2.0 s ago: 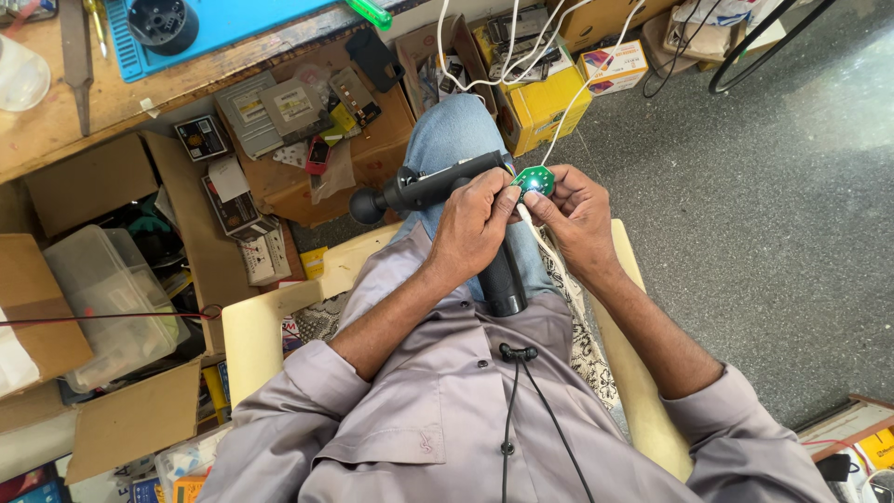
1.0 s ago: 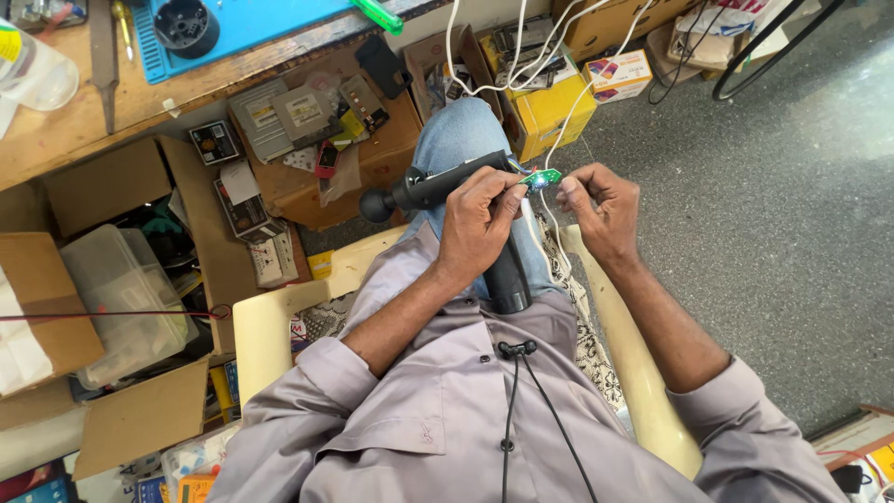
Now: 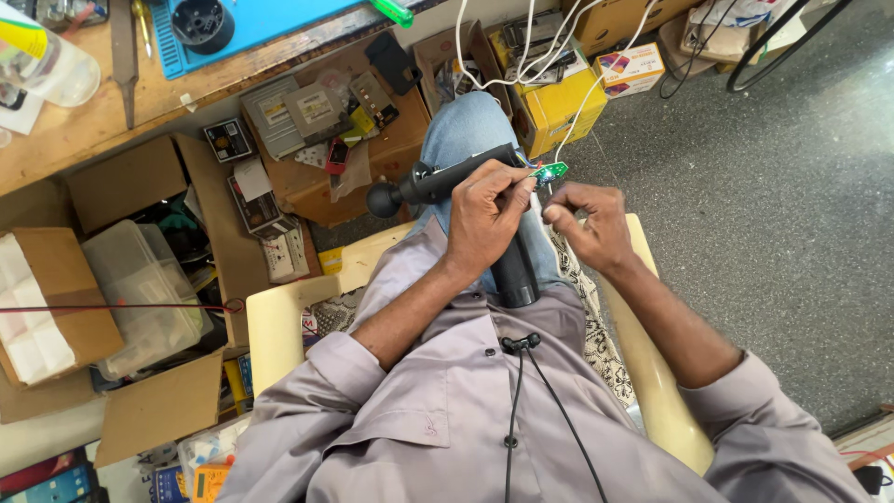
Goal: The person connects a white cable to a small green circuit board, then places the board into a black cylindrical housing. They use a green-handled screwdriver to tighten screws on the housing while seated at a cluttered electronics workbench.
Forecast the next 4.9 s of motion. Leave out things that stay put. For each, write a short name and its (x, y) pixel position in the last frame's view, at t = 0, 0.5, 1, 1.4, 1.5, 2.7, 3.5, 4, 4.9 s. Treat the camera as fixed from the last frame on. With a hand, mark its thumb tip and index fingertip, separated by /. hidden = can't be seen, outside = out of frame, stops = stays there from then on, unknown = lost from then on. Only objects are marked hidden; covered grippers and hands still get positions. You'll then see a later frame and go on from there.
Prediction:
round green circuit board: (550, 173) (558, 159) (560, 150) (561, 155) (560, 156) (559, 175) (527, 172) stops
white charging cable: (570, 130) (569, 115) (572, 112) (566, 111) (562, 111) (563, 114) stops
left hand: (530, 183)/(533, 174) (539, 183)/(542, 159) (552, 195)/(566, 164) (551, 196)/(557, 167) (551, 197)/(556, 167) (553, 208)/(552, 174) (519, 190)/(523, 169) stops
right hand: (545, 207)/(553, 215) (559, 195)/(561, 176) (557, 194)/(568, 179) (561, 197)/(554, 175) (565, 199)/(552, 178) (595, 190)/(600, 155) (548, 183)/(549, 162) unknown

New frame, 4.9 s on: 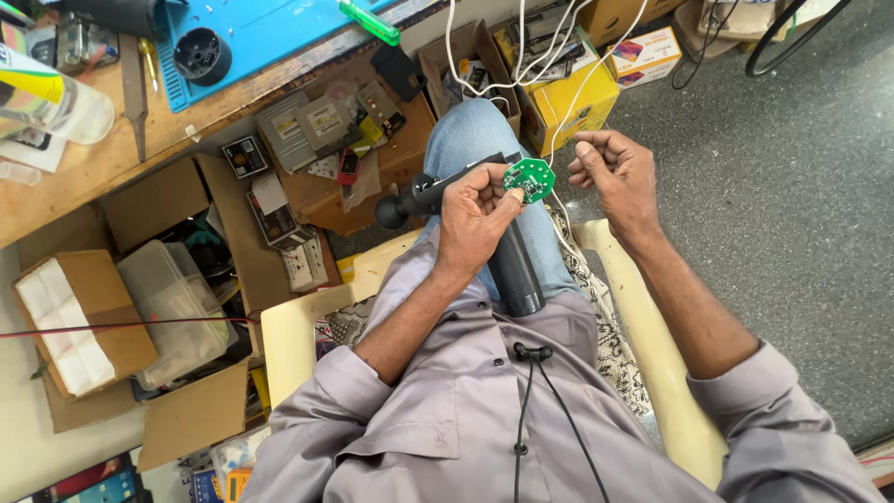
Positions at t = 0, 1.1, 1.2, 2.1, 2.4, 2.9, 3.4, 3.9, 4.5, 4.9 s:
right hand: (581, 148)/(575, 139) (579, 148)/(573, 140) (578, 149)/(572, 141) (553, 185)/(545, 168) stops

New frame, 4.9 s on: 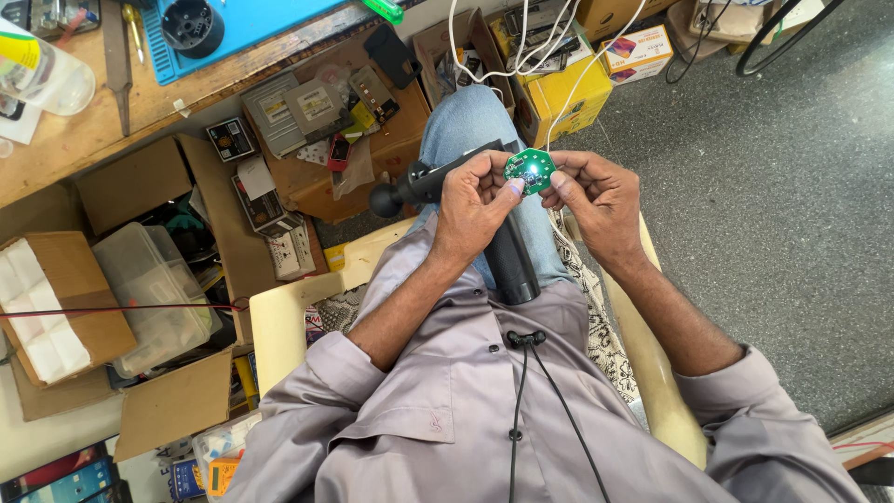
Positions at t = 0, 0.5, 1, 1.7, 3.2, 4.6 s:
round green circuit board: (531, 170) (532, 168) (552, 180) (558, 159) stops
round black housing cap: (193, 27) (193, 27) (193, 27) hidden (214, 28) (406, 122)
left hand: (521, 183)/(525, 169) (519, 184)/(522, 167) (517, 224)/(523, 195) (248, 32)/outside (259, 65)/outside (413, 162)/(406, 89)
right hand: (557, 176)/(545, 160) (558, 175)/(548, 158) (555, 193)/(560, 166) (597, 153)/(598, 143) (320, 31)/(315, 19) (591, 159)/(585, 137)

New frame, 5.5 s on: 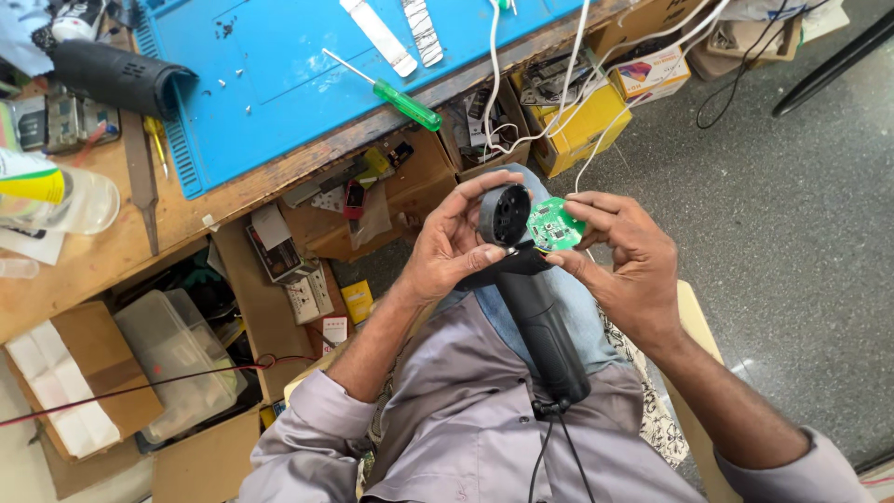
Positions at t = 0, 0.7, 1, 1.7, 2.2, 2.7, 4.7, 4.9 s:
round green circuit board: (556, 225) (556, 222) (535, 230) (521, 241) (517, 247) (504, 232) outside outside
round black housing cap: (504, 215) (495, 219) (496, 234) (505, 241) (503, 242) (500, 232) outside outside
black massage gun: (522, 291) (522, 291) (522, 291) (522, 291) (522, 291) (522, 291) outside outside
left hand: (504, 254)/(506, 173) (480, 214)/(501, 194) (475, 214)/(501, 210) (488, 224)/(508, 218) (488, 222)/(510, 219) (480, 214)/(503, 205) outside outside
right hand: (554, 259)/(567, 208) (540, 251)/(572, 199) (529, 255)/(549, 204) (521, 279)/(528, 215) (515, 283)/(515, 223) (508, 261)/(513, 232) (380, 5)/outside (307, 18)/outside

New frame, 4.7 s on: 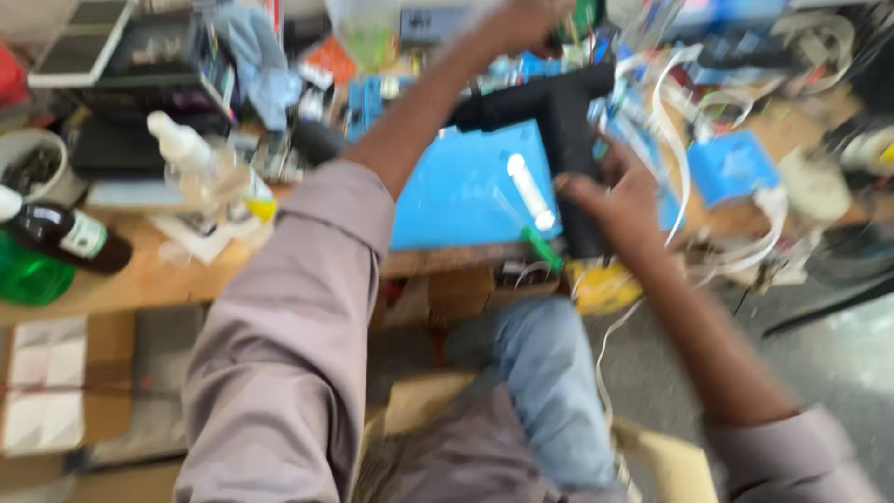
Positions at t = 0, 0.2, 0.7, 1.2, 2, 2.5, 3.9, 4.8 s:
round green circuit board: (580, 17) (633, 51) (602, 141) (583, 150) (579, 153) (579, 157) (579, 164) (589, 154)
round black housing cap: (581, 17) (633, 51) (602, 141) (583, 152) (580, 153) (580, 158) (579, 164) (590, 155)
black massage gun: (563, 123) (539, 133) (518, 155) (505, 154) (496, 161) stops
left hand: (590, 4)/outside (620, 44)/(645, 24) (598, 126)/(615, 114) (583, 140)/(606, 130) (582, 136)/(589, 124) (559, 149)/(568, 139) (572, 149)/(576, 141) (585, 136)/(575, 133)
right hand: (556, 185)/(585, 129) (506, 175)/(536, 153) (474, 163)/(498, 153) (450, 170)/(495, 162) (587, 151)/(598, 126) (584, 158)/(597, 133) (579, 165)/(593, 138) (590, 160)/(605, 127)

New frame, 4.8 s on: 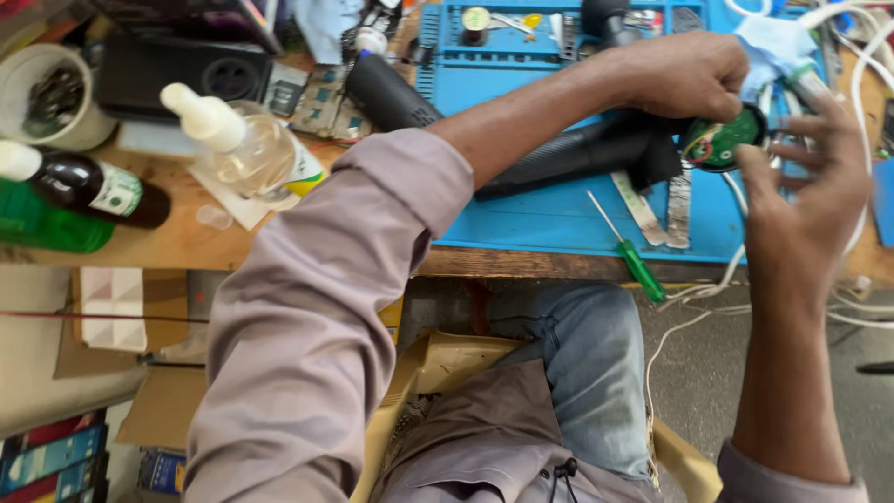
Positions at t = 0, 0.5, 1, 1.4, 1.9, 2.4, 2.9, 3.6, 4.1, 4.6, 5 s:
round green circuit board: (724, 137) (724, 125) (763, 142) (765, 138) (741, 139) (741, 147) (748, 148) (735, 155) (746, 158) stops
round black housing cap: (725, 138) (725, 126) (765, 143) (765, 140) (742, 142) (743, 148) (749, 151) (735, 157) (747, 159) stops
black massage gun: (603, 145) (616, 128) (656, 127) (639, 150) stops
left hand: (728, 111)/(712, 103) (734, 98)/(716, 102) (766, 117)/(754, 121) (771, 116)/(771, 97) (736, 123)/(740, 115) (736, 129)/(732, 124) (738, 134)/(730, 128) (751, 135)/(737, 125) (745, 133)/(737, 128) (746, 128)/(731, 130) (751, 129)/(735, 130)
right hand: (738, 166)/(780, 124) (536, 183)/(520, 137) (560, 178)/(555, 140) (516, 217)/(504, 198) (513, 232)/(511, 213) (535, 253)/(525, 229) (780, 131)/(790, 115) (760, 128)/(773, 114) (771, 129)/(789, 113) (770, 130)/(784, 112) (825, 121)/(834, 103)

